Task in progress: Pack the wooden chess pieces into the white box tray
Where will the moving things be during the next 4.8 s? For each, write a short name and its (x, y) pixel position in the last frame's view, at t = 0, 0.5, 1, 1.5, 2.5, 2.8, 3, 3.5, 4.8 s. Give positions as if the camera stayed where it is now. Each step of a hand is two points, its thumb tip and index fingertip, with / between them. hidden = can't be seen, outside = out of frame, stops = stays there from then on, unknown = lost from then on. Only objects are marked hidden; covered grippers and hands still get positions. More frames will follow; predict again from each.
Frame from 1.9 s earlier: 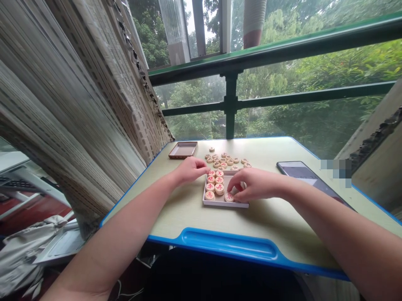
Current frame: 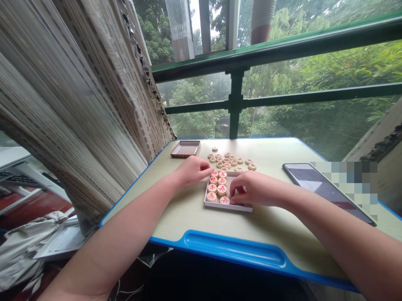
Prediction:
wooden chess piece with red character: hidden hidden hidden hidden hidden hidden hidden (246, 165) (227, 174)
left hand: (214, 170)/(204, 176) (214, 169)/(204, 175) (214, 169)/(204, 175) (213, 169)/(207, 174) (210, 170)/(214, 175) stops
right hand: (233, 200)/(233, 200) (230, 199)/(234, 198) (229, 199)/(233, 198) (232, 194)/(236, 197) (230, 170)/(227, 170) (241, 166)/(235, 167) (242, 165)/(239, 167) (245, 166)/(243, 166) (229, 180)/(223, 170)

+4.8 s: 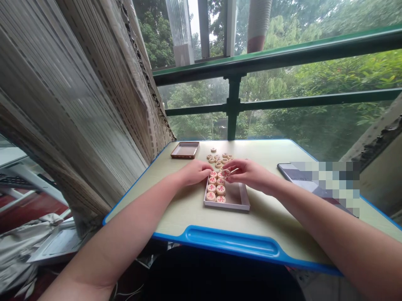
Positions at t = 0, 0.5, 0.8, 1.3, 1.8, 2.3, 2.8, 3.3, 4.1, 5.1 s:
wooden chess piece with red character: (225, 173) (222, 191) (222, 196) (223, 197) (221, 197) (221, 197) (221, 197) (221, 198) (221, 202) (221, 202)
right hand: (227, 179)/(222, 169) (226, 195)/(220, 187) (227, 200)/(221, 191) (226, 201)/(222, 195) (227, 199)/(221, 196) (227, 199)/(222, 198) (227, 197)/(219, 197) (227, 197)/(221, 196) (233, 174)/(230, 177) (226, 191)/(220, 194)

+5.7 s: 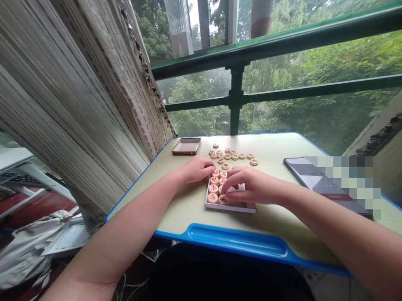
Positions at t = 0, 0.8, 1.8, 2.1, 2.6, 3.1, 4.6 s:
wooden chess piece with red character: (224, 199) (222, 209) stops
left hand: (214, 169)/(214, 174) (214, 168)/(213, 174) (213, 168)/(213, 174) (213, 168)/(211, 175) (210, 160)/(210, 166) (215, 156)/(210, 147) (216, 145)/(214, 141)
right hand: (227, 197)/(223, 197) (234, 168)/(230, 171) (231, 171)/(229, 169) (235, 176)/(233, 178) (236, 173)/(229, 171) (233, 165)/(242, 150) (236, 157)/(233, 156)

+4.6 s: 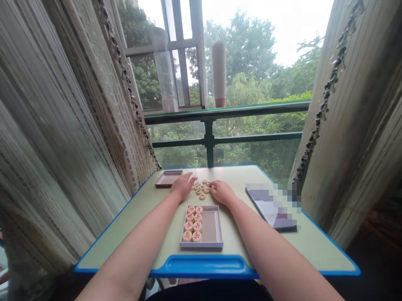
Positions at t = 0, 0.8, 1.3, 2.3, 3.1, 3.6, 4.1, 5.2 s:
left hand: (193, 177)/(192, 173) (201, 193)/(203, 183) (187, 190)/(197, 182) (185, 192)/(196, 184) (200, 195)/(201, 185) (189, 192)/(197, 181) (188, 191)/(194, 181) (186, 191)/(192, 182)
right hand: (210, 187)/(208, 186) (209, 189)/(205, 186) (215, 185)/(211, 178) (206, 195)/(203, 189) (217, 187)/(213, 185) (217, 187)/(211, 187) (217, 190)/(212, 188) (215, 196)/(209, 188)

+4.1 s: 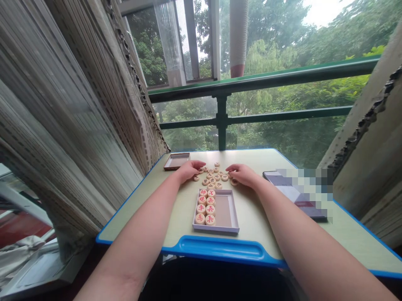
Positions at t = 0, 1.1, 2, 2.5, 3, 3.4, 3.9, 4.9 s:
left hand: (200, 175)/(206, 165) (198, 174)/(204, 166) (209, 180)/(208, 171) (202, 174)/(204, 171) (206, 171)/(205, 171) (203, 168)/(202, 170) (213, 179)/(213, 176) (203, 175)/(206, 174)
right hand: (231, 175)/(226, 172) (230, 180)/(222, 172) (220, 181)/(220, 180) (232, 184)/(233, 176) (231, 186)/(230, 179) (230, 184)/(231, 179) (233, 170)/(230, 173) (223, 171)/(217, 170)

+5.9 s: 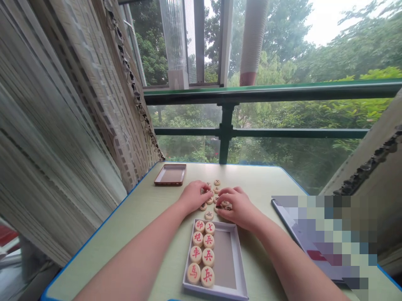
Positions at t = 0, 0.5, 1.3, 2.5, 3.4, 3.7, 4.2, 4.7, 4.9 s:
wooden chess piece with dark character: hidden (221, 207) (223, 204) (229, 234) (229, 235) hidden hidden hidden hidden
wooden chess piece with dark character: hidden hidden hidden (212, 215) (229, 230) stops
left hand: (212, 193)/(210, 192) (208, 188)/(210, 186) (200, 185)/(205, 185) (220, 218)/(219, 222) (230, 235)/(227, 234) (227, 234)/(222, 229) (232, 234)/(225, 236) (230, 232)/(223, 234) (228, 220)/(225, 223)
right hand: (219, 210)/(215, 206) (223, 212)/(218, 207) (225, 208)/(224, 203) (235, 237)/(231, 222) (241, 184)/(238, 187) (240, 185)/(237, 189) (235, 188)/(234, 194) stops

